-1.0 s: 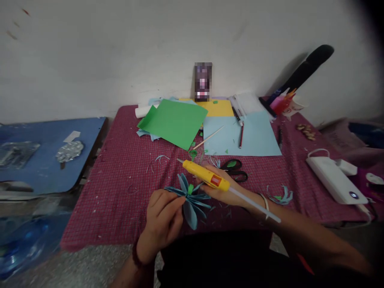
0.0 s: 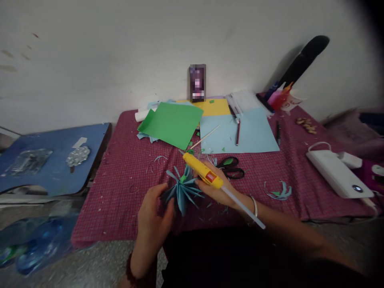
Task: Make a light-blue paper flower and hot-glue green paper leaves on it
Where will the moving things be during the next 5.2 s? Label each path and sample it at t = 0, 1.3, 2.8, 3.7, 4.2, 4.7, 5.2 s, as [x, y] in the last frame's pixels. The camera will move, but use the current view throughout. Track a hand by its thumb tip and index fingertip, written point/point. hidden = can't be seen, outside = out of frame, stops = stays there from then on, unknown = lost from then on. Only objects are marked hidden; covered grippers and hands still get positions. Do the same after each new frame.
yellow hot glue gun: [203, 170] [205, 169] [209, 161] [208, 168] stops
left hand: [169, 198]/[167, 186] [187, 212]/[194, 204] [187, 222]/[190, 213] [184, 208]/[180, 198] [171, 204]/[179, 187] [171, 193]/[181, 187] [173, 195]/[178, 182]
right hand: [197, 181]/[198, 177] [198, 180]/[200, 176] [196, 173]/[198, 169] [198, 179]/[199, 176] stops

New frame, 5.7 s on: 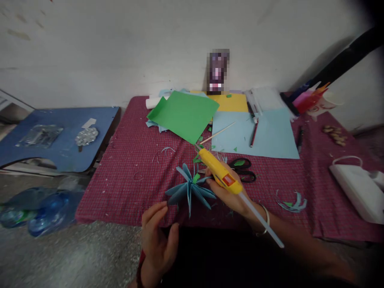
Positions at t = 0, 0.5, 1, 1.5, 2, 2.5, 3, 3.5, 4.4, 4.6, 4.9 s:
yellow hot glue gun: [220, 171] [222, 171] [224, 171] [222, 172] [221, 174] [223, 171] [220, 170] [251, 160] [215, 216] [217, 204] [213, 194]
light-blue paper flower: [190, 188] [190, 186] [191, 185] [194, 187] [193, 189] [192, 190] [193, 190] [196, 191] stops
left hand: [170, 221]/[166, 210] [189, 213]/[167, 196] [184, 215]/[168, 203] [176, 221]/[168, 203] [176, 199]/[176, 192] [173, 197]/[179, 195] [176, 198]/[182, 199] [179, 201]/[187, 197] [186, 215]/[197, 214] [187, 214]/[197, 211] [188, 212]/[199, 206]
right hand: [208, 179]/[209, 175] [209, 179]/[210, 175] [210, 179]/[212, 176] [209, 179]/[211, 176] [209, 182]/[210, 178] [211, 179]/[212, 175] [211, 179]/[210, 176] [231, 176]/[230, 171] [215, 223]/[203, 208] [215, 213]/[212, 208] [214, 206]/[211, 201]

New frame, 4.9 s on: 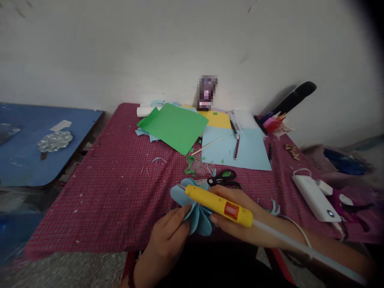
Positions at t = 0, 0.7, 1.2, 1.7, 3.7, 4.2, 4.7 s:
yellow hot glue gun: [219, 206] [212, 218] [213, 217] [235, 198] [244, 152] stops
light-blue paper flower: [192, 206] [191, 211] [193, 213] [193, 210] hidden hidden [180, 192]
left hand: [183, 227]/[195, 220] [190, 222]/[198, 213] [191, 222]/[201, 218] [185, 212]/[188, 216] unknown
right hand: [213, 218]/[212, 213] [211, 227]/[209, 218] [212, 226]/[212, 220] [224, 212]/[219, 202] [216, 162]/[216, 165] [230, 174]/[226, 174] [229, 178]/[226, 176]

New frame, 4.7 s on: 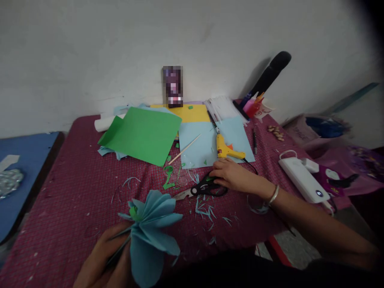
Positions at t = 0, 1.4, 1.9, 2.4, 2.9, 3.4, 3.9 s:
yellow hot glue gun: [226, 149] [228, 139] [220, 225] [209, 223] [213, 228] stops
light-blue paper flower: [147, 232] [165, 219] [168, 219] [171, 221] [172, 218] stops
small green paper leaf: [210, 179] [204, 211] stops
left hand: [133, 238]/[135, 238] [154, 223]/[159, 225] [157, 222]/[164, 228] [162, 228]/[170, 227] [162, 225]/[168, 226] stops
right hand: [214, 181]/[211, 179] [230, 149]/[233, 132] [225, 238]/[204, 202] [214, 232]/[198, 200] [218, 236]/[200, 205] [218, 231]/[200, 207] [217, 232]/[201, 208]

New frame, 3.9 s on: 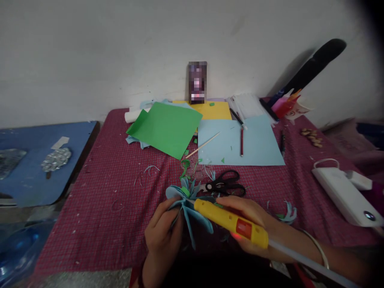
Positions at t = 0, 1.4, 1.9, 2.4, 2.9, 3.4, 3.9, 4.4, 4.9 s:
yellow hot glue gun: [231, 222] [245, 140] [247, 147] stops
light-blue paper flower: [187, 206] hidden hidden [150, 220] [182, 212] [185, 215] stops
small green paper leaf: [218, 207] [218, 207] [218, 207] [217, 199] [219, 196] [187, 207] [183, 206] [183, 203] [182, 201]
right hand: [232, 229]/[218, 201] [248, 149]/[242, 134] [222, 194]/[224, 198] [224, 199]/[223, 203] [220, 197]/[223, 196] [194, 206]/[192, 210] [186, 203]/[183, 206] [185, 203]/[182, 204] [184, 202]/[180, 202]

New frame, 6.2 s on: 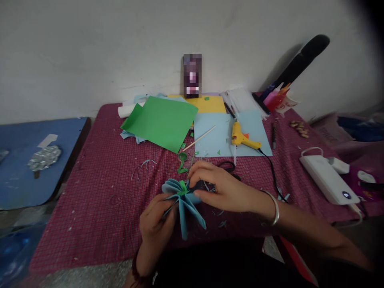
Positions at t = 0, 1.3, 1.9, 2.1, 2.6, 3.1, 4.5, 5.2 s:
light-blue paper flower: [183, 202] [185, 206] [185, 204] [184, 203] [189, 205] [191, 205] [190, 201] [193, 200]
left hand: [175, 203]/[180, 205] [181, 202]/[187, 202] [179, 198]/[182, 203] [177, 198]/[179, 202] [183, 203]/[186, 206] [185, 201]/[187, 205] [187, 194]/[187, 200] [192, 197]/[191, 198]
right hand: [195, 192]/[191, 192] [190, 201]/[189, 201] [196, 196]/[197, 196] [197, 196]/[197, 199] [194, 200]/[195, 202] [195, 200]/[196, 205] [198, 192]/[199, 197] [197, 194]/[198, 200]

